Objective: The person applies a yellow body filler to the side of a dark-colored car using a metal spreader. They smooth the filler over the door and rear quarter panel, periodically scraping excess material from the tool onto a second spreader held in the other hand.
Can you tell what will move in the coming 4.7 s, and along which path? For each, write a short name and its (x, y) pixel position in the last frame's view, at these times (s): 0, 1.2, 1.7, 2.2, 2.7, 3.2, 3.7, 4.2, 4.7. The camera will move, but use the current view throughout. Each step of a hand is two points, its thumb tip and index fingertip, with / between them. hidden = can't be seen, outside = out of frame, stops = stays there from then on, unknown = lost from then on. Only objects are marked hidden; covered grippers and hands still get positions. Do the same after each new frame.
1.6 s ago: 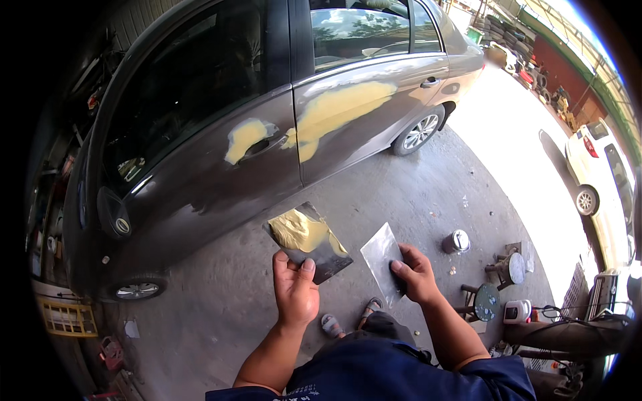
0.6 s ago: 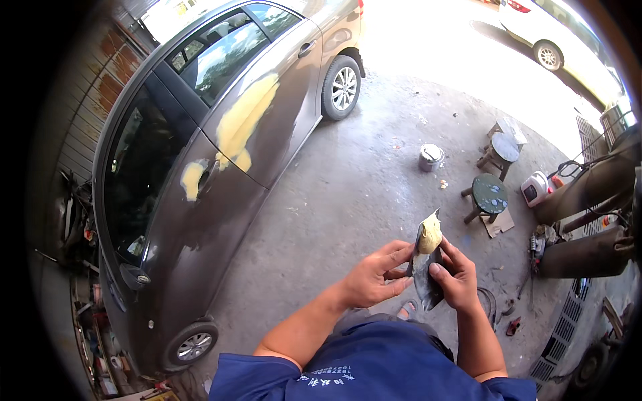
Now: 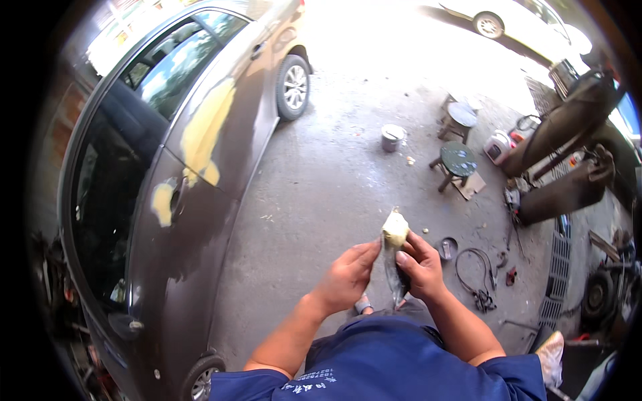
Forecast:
dark metal filler spreader: (383, 251) (480, 321) (486, 310) (479, 325) (477, 303) (481, 298) (492, 301) (492, 298) (493, 308)
shiny metal filler spreader: (395, 261) (500, 335) (498, 348) (506, 329) (500, 337) (479, 342) (470, 340) (463, 347) (481, 331)
left hand: (363, 268)/(379, 242) (473, 325)/(483, 312) (491, 300)/(501, 301) (489, 302)/(497, 311) (483, 304)/(481, 277) (476, 305)/(489, 281) (476, 316)/(491, 296) (477, 311)/(494, 291) (479, 315)/(498, 294)
right hand: (398, 255)/(396, 224) (504, 340)/(513, 335) (499, 353)/(509, 335) (510, 334)/(509, 316) (506, 338)/(510, 318) (484, 344)/(489, 324) (476, 341)/(474, 319) (473, 345)/(472, 324) (489, 331)/(488, 312)

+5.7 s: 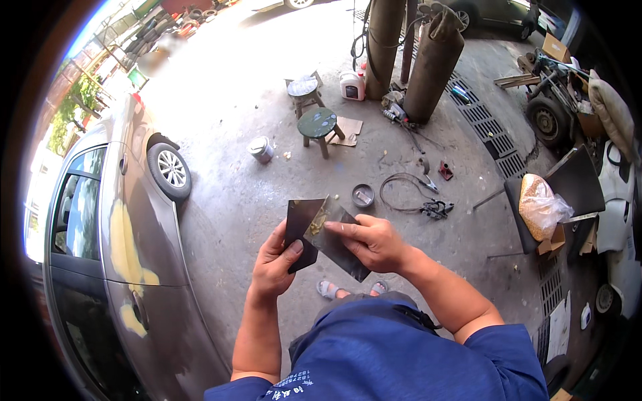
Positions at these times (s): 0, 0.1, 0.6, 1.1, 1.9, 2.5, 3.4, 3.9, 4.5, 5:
dark metal filler spreader: (300, 231) (304, 244) (281, 239) (252, 215) (203, 229) (175, 180) (184, 181) (188, 211) (207, 222) (203, 219)
shiny metal filler spreader: (338, 239) (337, 224) (323, 249) (269, 246) (219, 215) (232, 190) (223, 162) (211, 170) (207, 188) (212, 182)
left hand: (298, 243)/(297, 211) (301, 249)/(303, 220) (266, 246)/(280, 220) (234, 244)/(254, 216) (202, 238)/(203, 220) (179, 186)/(171, 179) (179, 188)/(174, 175) (167, 211)/(188, 185) (181, 215)/(204, 197) (171, 217)/(213, 201)
right hand: (345, 238)/(326, 222) (347, 229)/(326, 215) (330, 246)/(313, 230) (270, 234)/(260, 223) (223, 211)/(211, 198) (230, 184)/(221, 185) (218, 155)/(207, 163) (214, 166)/(201, 168) (214, 184)/(196, 191) (218, 181)/(206, 191)

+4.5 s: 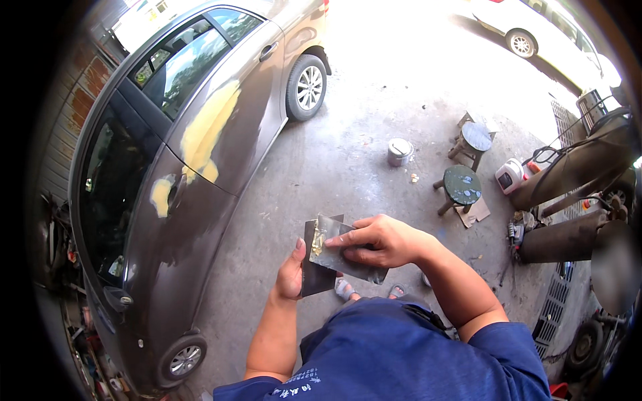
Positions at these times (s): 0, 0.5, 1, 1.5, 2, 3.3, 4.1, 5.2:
dark metal filler spreader: (315, 269) (314, 264) (311, 254) (313, 237) (330, 220) (326, 217) (329, 227) (354, 211)
shiny metal filler spreader: (347, 251) (357, 249) (347, 247) (351, 245) (355, 224) (384, 215) (374, 206) (375, 239)
left hand: (294, 236)/(332, 233) (281, 234)/(337, 244) (270, 222)/(333, 229) (274, 212)/(333, 221) (335, 220)/(334, 210) (329, 218)/(330, 203) (331, 226)/(328, 219) (354, 216)/(350, 207)
right hand: (357, 253)/(333, 241) (364, 256)/(343, 251) (349, 261)/(327, 258) (360, 253)/(333, 245) (371, 234)/(361, 216) (381, 207)/(383, 213) (375, 212)/(379, 200) (370, 237)/(366, 228)

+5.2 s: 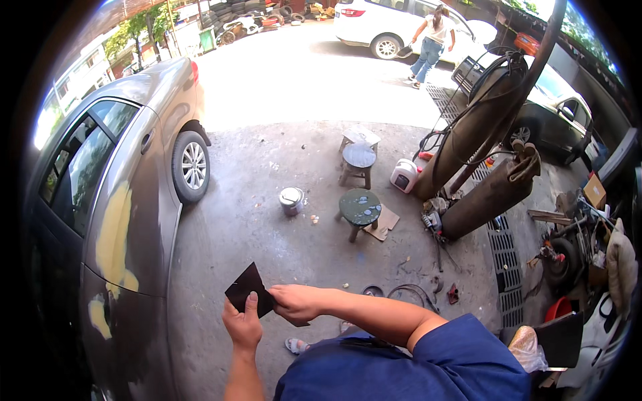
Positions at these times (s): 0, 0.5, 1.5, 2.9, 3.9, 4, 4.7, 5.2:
dark metal filler spreader: (250, 291) (225, 296) (235, 304) (223, 303) (217, 310) (209, 311) (228, 324) (248, 335)
shiny metal filler spreader: (281, 306) (283, 259) (261, 284) (251, 298) (263, 287) (266, 286) (248, 304) (220, 305)
left hand: (252, 295)/(246, 288) (226, 295)/(218, 285) (235, 300)/(227, 291) (228, 301)/(221, 293) (216, 310)/(209, 295) (210, 310)/(202, 296) (222, 323)/(222, 316) (232, 321)/(236, 327)
right hand: (275, 306)/(269, 299) (283, 265)/(273, 256) (263, 294)/(248, 281) (253, 303)/(229, 294) (257, 283)/(262, 288) (259, 278)/(265, 284) (253, 303)/(239, 273) (231, 314)/(234, 306)

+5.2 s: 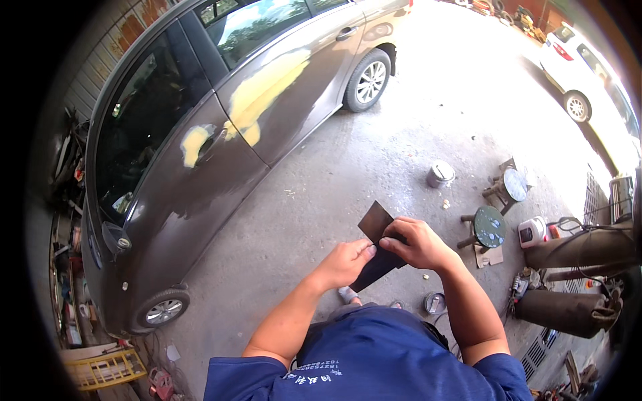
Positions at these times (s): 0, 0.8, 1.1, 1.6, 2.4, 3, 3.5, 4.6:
dark metal filler spreader: (373, 269) (296, 220) (317, 201) (334, 169) (359, 144) (282, 139) (283, 119) (323, 144)
shiny metal filler spreader: (379, 227) (374, 227) (333, 242) (340, 211) (400, 131) (357, 172) (338, 178) (347, 140)
left hand: (371, 247)/(366, 253) (287, 203)/(312, 199) (304, 184)/(331, 187) (322, 163)/(344, 167) (367, 141)/(338, 124) (266, 136)/(278, 125) (275, 124)/(271, 109) (326, 143)/(315, 136)
right hand: (385, 243)/(390, 237) (376, 219)/(384, 226) (338, 234)/(329, 222) (340, 198)/(332, 188) (404, 126)/(400, 123) (355, 164)/(363, 165) (330, 163)/(322, 160) (357, 154)/(347, 131)

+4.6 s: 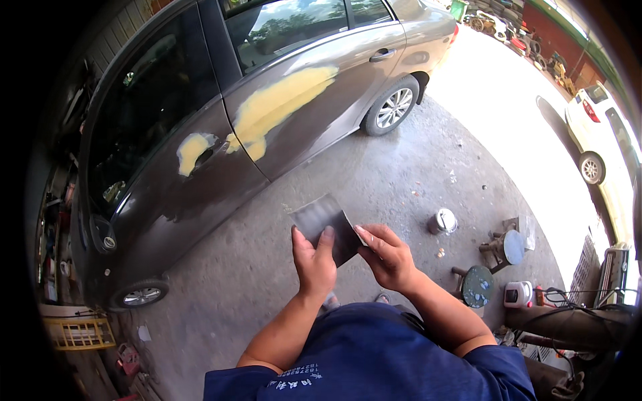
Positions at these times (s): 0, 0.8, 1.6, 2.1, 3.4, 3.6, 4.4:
dark metal filler spreader: (327, 228) (344, 227) (329, 209) (326, 217) (324, 250) (343, 268) (336, 278)
shiny metal filler spreader: (356, 234) (366, 234) (377, 230) hidden (393, 232) (382, 240) (372, 268)
left hand: (331, 229)/(320, 214) (346, 232)/(337, 222) (331, 208)/(322, 205) (325, 215)/(317, 197) (320, 217)/(324, 234) (358, 233)/(356, 226) (346, 243)/(347, 244)
right hand: (363, 248)/(358, 227) (366, 248)/(362, 224) (383, 233)/(378, 210) (373, 251)/(363, 233) (395, 224)/(406, 226) (382, 235)/(393, 229) (361, 262)/(377, 254)

